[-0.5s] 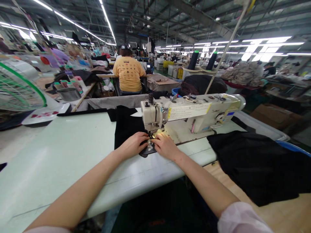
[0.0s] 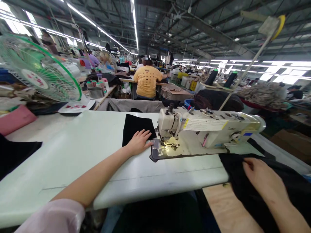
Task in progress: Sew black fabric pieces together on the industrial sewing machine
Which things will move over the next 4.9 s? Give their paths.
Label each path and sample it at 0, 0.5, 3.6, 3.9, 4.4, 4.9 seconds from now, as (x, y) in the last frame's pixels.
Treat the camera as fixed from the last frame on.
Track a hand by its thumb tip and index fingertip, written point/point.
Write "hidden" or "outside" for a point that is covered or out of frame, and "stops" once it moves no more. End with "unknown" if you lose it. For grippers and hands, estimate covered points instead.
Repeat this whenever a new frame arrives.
black fabric piece: (267, 188) (294, 196) (166, 193) (164, 193) (164, 199) (161, 196)
left hand: (152, 143)/(152, 135) (151, 150)/(154, 144) (120, 212)/(130, 198) (133, 212)/(132, 206) (154, 190)/(155, 168) (158, 162)/(153, 162)
right hand: (238, 164)/(238, 164) (263, 174)/(266, 178) (192, 181)/(191, 171) (186, 177)/(186, 173) (173, 185)/(169, 184) (180, 177)/(179, 174)

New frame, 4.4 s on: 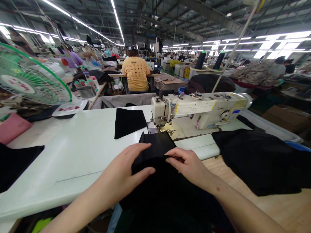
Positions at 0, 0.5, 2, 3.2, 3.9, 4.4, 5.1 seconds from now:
black fabric piece: (156, 168) (153, 167) (154, 166) (159, 169) (159, 169) (162, 171) (175, 175)
left hand: (149, 165)/(149, 149) (151, 143)/(147, 145) (149, 140)/(143, 140) (168, 147)/(165, 149) (164, 135)/(165, 139) (164, 141)/(163, 138) (176, 147)/(173, 155)
right hand: (166, 160)/(163, 160) (173, 154)/(172, 152) (173, 155)/(172, 157) (168, 149)/(168, 152) (176, 149)/(176, 150) (178, 157)/(179, 160) (181, 149)/(181, 151)

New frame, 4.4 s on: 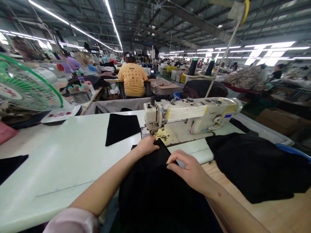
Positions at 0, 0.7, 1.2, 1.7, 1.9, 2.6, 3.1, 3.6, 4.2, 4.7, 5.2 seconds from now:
black fabric piece: (153, 181) (165, 186) (171, 187) (172, 187) (173, 187) (173, 174) (181, 191) (177, 180) (194, 168) (201, 180) (194, 186)
left hand: (157, 147)/(156, 145) (167, 154)/(164, 163) (170, 156)/(171, 156) (171, 154)/(174, 156) (171, 154)/(175, 156) (147, 150)/(148, 147) (173, 205)/(171, 196) (158, 160)/(156, 160) (155, 176)/(156, 180) (166, 185)/(166, 187) (157, 171)/(171, 161)
right hand: (168, 166)/(170, 169) (171, 157)/(171, 159) (175, 154)/(175, 154) (176, 154)/(176, 155) (176, 154)/(177, 156) (191, 150)/(190, 150) (192, 162)/(188, 161) (198, 161)/(195, 162) (229, 134)/(230, 133) (219, 143)/(218, 140) (227, 156)/(226, 154)

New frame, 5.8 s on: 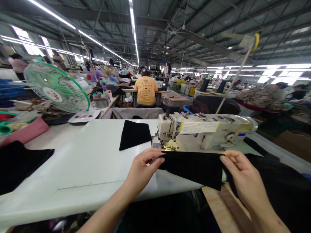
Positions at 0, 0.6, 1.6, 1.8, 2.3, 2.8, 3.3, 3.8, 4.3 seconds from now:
black fabric piece: (193, 168) (191, 169) (187, 167) (186, 167) (174, 165) (139, 159) (144, 180) (146, 173) (146, 170)
left hand: (165, 158)/(166, 159) (168, 155)/(163, 153) (164, 148)/(159, 152) (163, 148)/(157, 150) (152, 147)/(137, 152) (141, 127)/(138, 129) (158, 150)/(155, 148) (160, 146)/(159, 144) (160, 145)/(161, 141)
right hand: (221, 157)/(221, 156) (224, 158)/(224, 156) (220, 158)/(219, 156) (219, 158)/(218, 157) (211, 157)/(210, 159) (171, 182)/(174, 177) (172, 190)/(167, 193) (172, 187)/(168, 189) (172, 185)/(168, 186)

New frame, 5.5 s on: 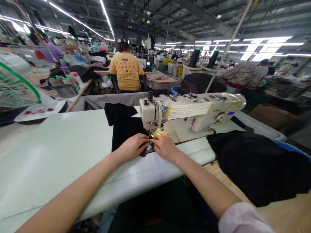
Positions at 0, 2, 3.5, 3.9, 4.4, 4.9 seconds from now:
black fabric piece: (129, 133) (108, 124) stops
black fabric piece: (258, 165) (215, 210) (140, 184) (144, 162) (146, 171) (145, 169)
left hand: (147, 144)/(150, 144) (193, 182)/(211, 166) unknown
right hand: (155, 144)/(151, 143) (215, 154)/(197, 159) (175, 192)/(176, 197) (162, 148)/(164, 149) (169, 153)/(171, 147) (176, 151)/(176, 146)

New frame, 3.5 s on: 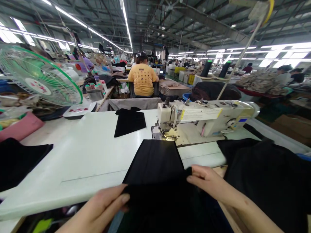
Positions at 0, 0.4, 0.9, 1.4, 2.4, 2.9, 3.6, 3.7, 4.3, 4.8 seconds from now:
black fabric piece: (155, 172) (157, 157) (160, 162) (161, 159) (161, 155) (161, 156) (148, 176) (148, 176) (149, 163) (149, 162)
right hand: (186, 177)/(187, 182) (174, 145)/(176, 146) (182, 147)/(183, 143) (188, 145)/(188, 143) (192, 141)/(192, 142) (192, 141)/(192, 141) (174, 174)/(175, 172) (176, 175)/(175, 177) (177, 172)/(172, 174) (179, 174)/(171, 171)

